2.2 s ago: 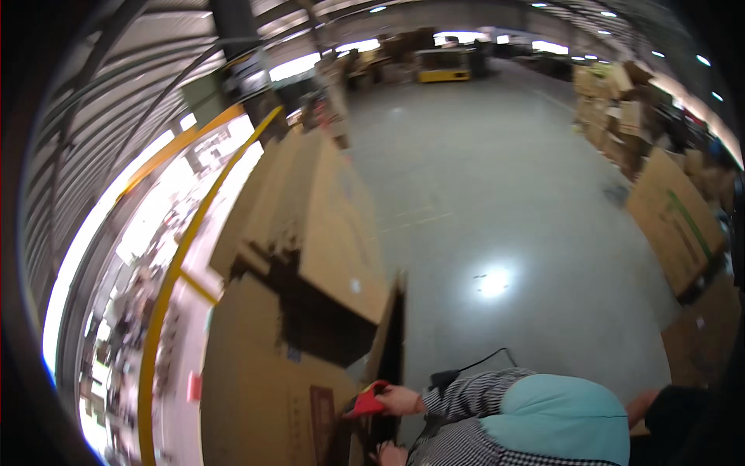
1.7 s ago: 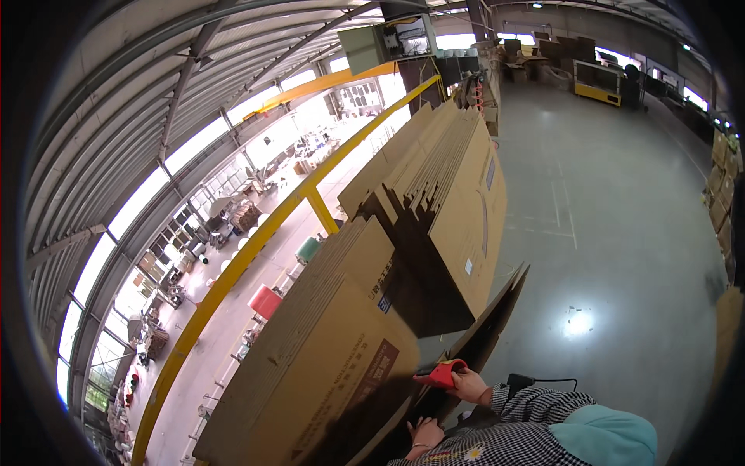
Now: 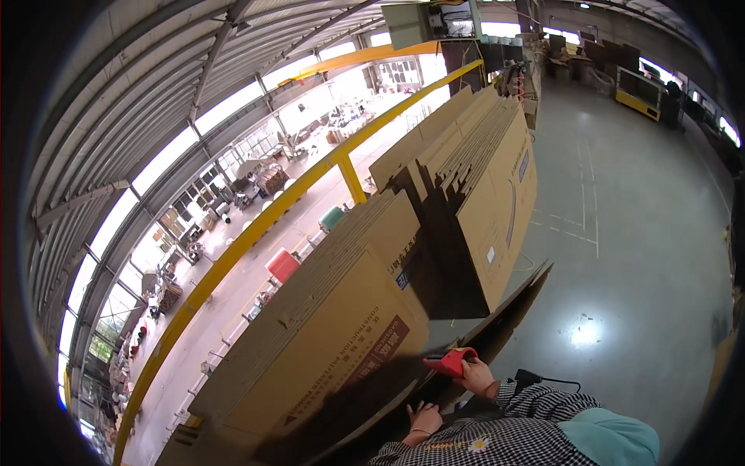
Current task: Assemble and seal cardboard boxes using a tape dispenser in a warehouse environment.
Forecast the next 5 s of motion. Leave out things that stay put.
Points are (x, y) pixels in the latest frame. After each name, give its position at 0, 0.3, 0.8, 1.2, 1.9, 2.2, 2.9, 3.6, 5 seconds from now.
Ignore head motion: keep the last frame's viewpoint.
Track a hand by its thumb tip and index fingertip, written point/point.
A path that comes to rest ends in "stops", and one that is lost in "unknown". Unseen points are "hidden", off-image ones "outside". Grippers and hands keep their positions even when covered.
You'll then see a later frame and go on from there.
flattened cardboard box: (426, 395) (426, 396) (426, 396) (432, 389) (483, 339) (485, 338) (485, 340) (411, 400) (428, 382)
left hand: (436, 416)/(436, 411) (434, 415)/(435, 411) (435, 416)/(435, 411) (436, 415)/(434, 409) (460, 380)/(456, 372) (462, 379)/(458, 370) (460, 383)/(456, 372) (444, 409)/(443, 405) (437, 408)/(436, 405)

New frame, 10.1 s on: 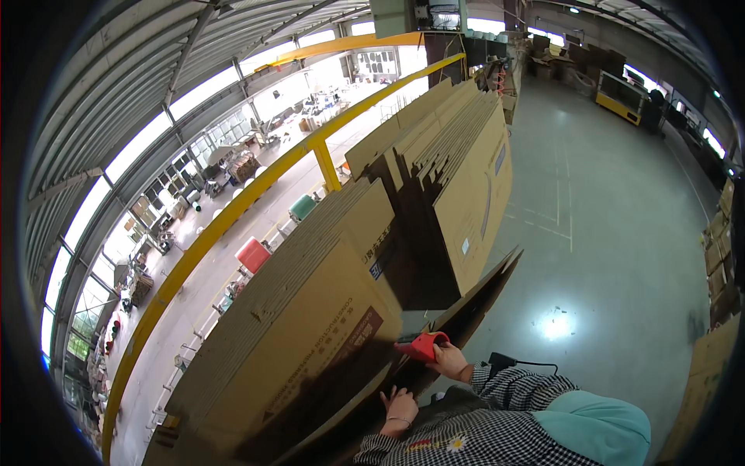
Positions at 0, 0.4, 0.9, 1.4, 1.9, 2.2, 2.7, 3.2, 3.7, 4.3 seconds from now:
flattened cardboard box: (403, 376) (402, 375) (399, 374) (400, 374) (399, 377) (401, 374) (445, 335) stops
left hand: (411, 401)/(410, 396) (410, 401)/(410, 396) (410, 400)/(409, 397) (411, 400)/(409, 396) (411, 401)/(410, 397) (412, 401)/(409, 396) (409, 399)/(407, 392) (402, 400)/(400, 393) (396, 400)/(394, 399) (400, 400)/(398, 400)

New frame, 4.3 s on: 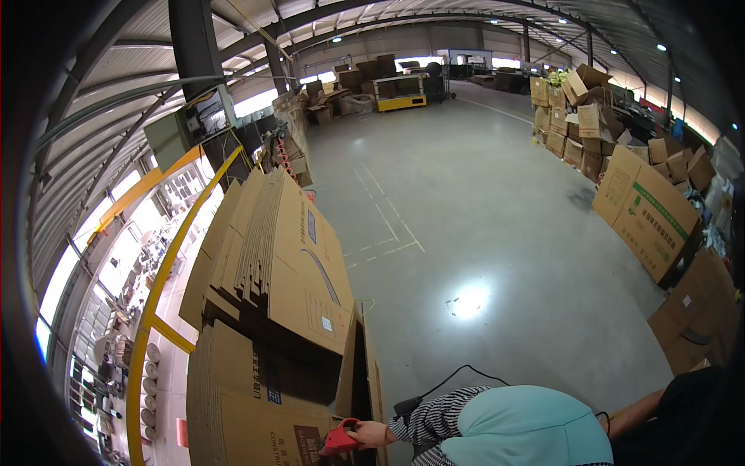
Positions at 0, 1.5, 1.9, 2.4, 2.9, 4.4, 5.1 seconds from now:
red tape dispenser: (340, 438) (331, 395) (333, 440) (343, 441) stops
flattened cardboard box: (364, 409) (361, 445) (363, 405) (367, 408) (356, 463) (355, 465) (362, 409)
right hand: (361, 449)/(348, 434) (353, 403)/(351, 395) (351, 450)/(344, 438) (356, 450)/(352, 443) (359, 443)/(353, 435) (362, 444)/(350, 436) (357, 447)/(347, 439)

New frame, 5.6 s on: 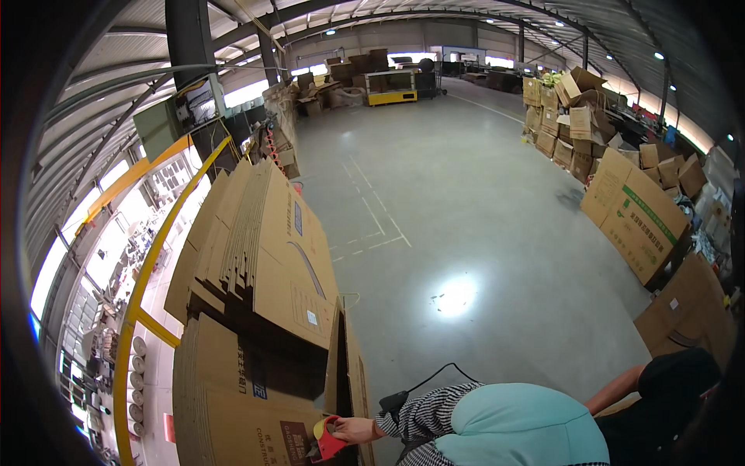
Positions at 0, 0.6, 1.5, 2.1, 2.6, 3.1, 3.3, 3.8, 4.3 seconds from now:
red tape dispenser: (327, 439) (324, 440) (329, 421) (328, 431) (331, 429) stops
flattened cardboard box: (349, 405) (348, 404) outside stops
left hand: outside outside (365, 461)/(364, 458) (366, 455)/(365, 454) (369, 450)/(367, 449) (367, 452)/(366, 451) (369, 450)/(369, 449) (367, 454)/(365, 453) (363, 456)/(360, 454)
right hand: (346, 446)/(337, 438) (343, 447)/(334, 439) (348, 427)/(328, 420) (349, 443)/(322, 426) unknown

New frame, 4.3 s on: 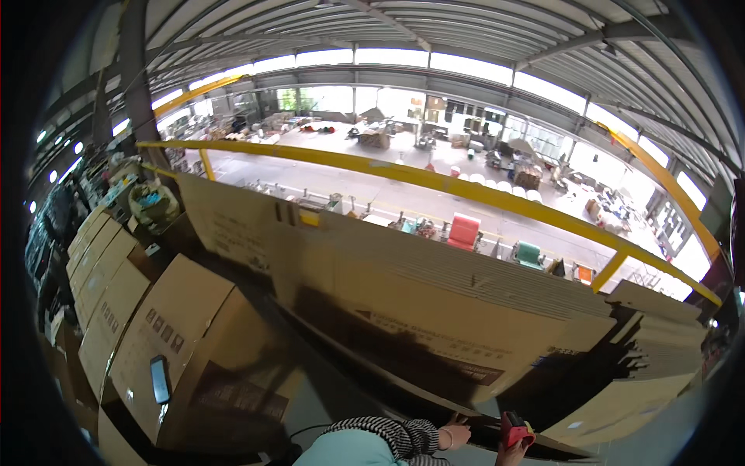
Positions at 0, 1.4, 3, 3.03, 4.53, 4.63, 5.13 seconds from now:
red tape dispenser: (516, 430) (510, 415) stops
flattened cardboard box: (441, 410) (511, 437) (467, 411) stops
left hand: (462, 437)/(463, 434) (445, 420)/(444, 419) (450, 431)/(453, 424) stops
right hand: (500, 444)/(519, 430) (495, 427)/(508, 420) (496, 433)/(508, 429) stops

